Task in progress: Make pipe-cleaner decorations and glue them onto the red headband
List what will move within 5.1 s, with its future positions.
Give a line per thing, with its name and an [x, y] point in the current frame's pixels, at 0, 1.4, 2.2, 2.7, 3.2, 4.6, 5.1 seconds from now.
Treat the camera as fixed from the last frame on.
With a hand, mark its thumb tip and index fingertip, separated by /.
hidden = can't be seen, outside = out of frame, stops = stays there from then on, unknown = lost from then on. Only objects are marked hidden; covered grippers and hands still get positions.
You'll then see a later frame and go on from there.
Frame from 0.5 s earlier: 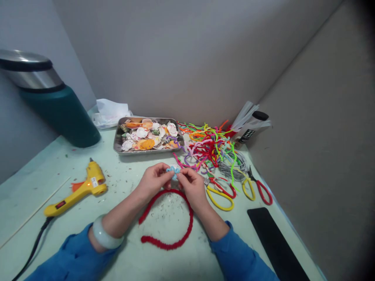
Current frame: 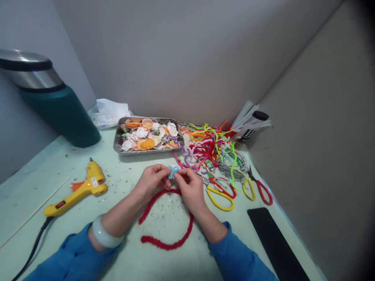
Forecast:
left hand: [173, 168]/[171, 174] [176, 171]/[172, 178] [178, 173]/[174, 182] [176, 170]/[174, 173] [176, 171]/[172, 176] [176, 173]/[173, 180] [177, 170]/[176, 176]

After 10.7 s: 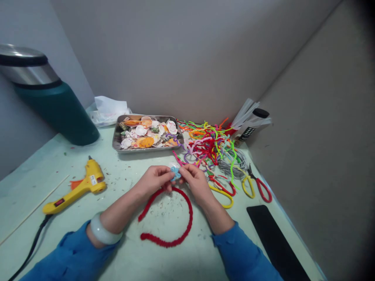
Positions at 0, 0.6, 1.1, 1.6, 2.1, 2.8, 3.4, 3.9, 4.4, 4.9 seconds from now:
left hand: [179, 174]/[175, 181] [180, 174]/[177, 180] [178, 175]/[176, 181] [179, 177]/[175, 183] [179, 173]/[176, 171] [178, 171]/[173, 172] [180, 173]/[175, 175] [176, 171]/[175, 170] stops

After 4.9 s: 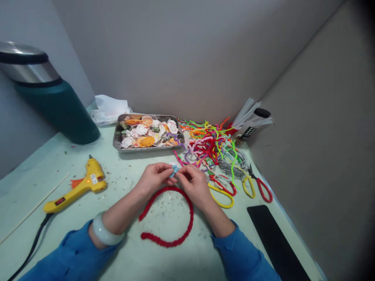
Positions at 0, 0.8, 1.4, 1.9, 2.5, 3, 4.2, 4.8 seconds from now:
left hand: [178, 170]/[175, 170] [175, 169]/[174, 172] [177, 172]/[175, 173] [176, 170]/[175, 169] [178, 170]/[174, 175] [177, 169]/[174, 175] [178, 172]/[177, 177] [179, 173]/[178, 178]
right hand: [179, 173]/[178, 178] [177, 175]/[178, 180] [178, 173]/[176, 178] [178, 170]/[179, 176] [178, 170]/[178, 175] [178, 173]/[177, 173] [181, 173]/[180, 169] [184, 172]/[181, 176]

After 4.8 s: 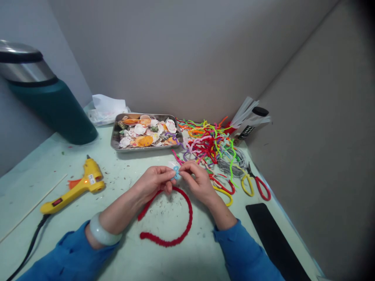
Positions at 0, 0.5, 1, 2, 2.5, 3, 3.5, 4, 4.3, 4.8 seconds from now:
left hand: [178, 172]/[177, 177] [178, 172]/[176, 176] [179, 170]/[175, 174] [177, 173]/[174, 179] [179, 171]/[176, 171] [176, 175]/[174, 173] [177, 175]/[174, 172] [177, 165]/[175, 169] [178, 169]/[174, 172] [176, 174]/[175, 177]

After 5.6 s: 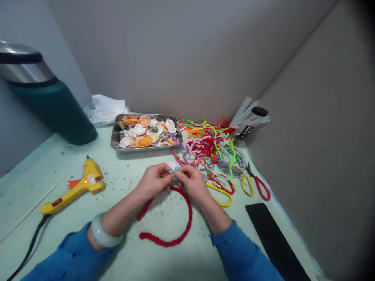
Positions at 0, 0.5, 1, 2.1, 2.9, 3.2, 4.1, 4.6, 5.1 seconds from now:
left hand: [178, 175]/[173, 175] [176, 167]/[173, 172] [178, 172]/[173, 177] [177, 172]/[174, 173] [176, 177]/[174, 176] [172, 177]/[173, 175] [176, 171]/[173, 172] [176, 170]/[172, 171] [174, 169]/[170, 170]
right hand: [175, 171]/[178, 176] [179, 168]/[178, 173] [178, 170]/[178, 173] [182, 172]/[178, 172] [179, 176]/[178, 176] [177, 176]/[178, 176] [179, 169]/[177, 171] [178, 170]/[178, 174] [236, 160]/[232, 162]

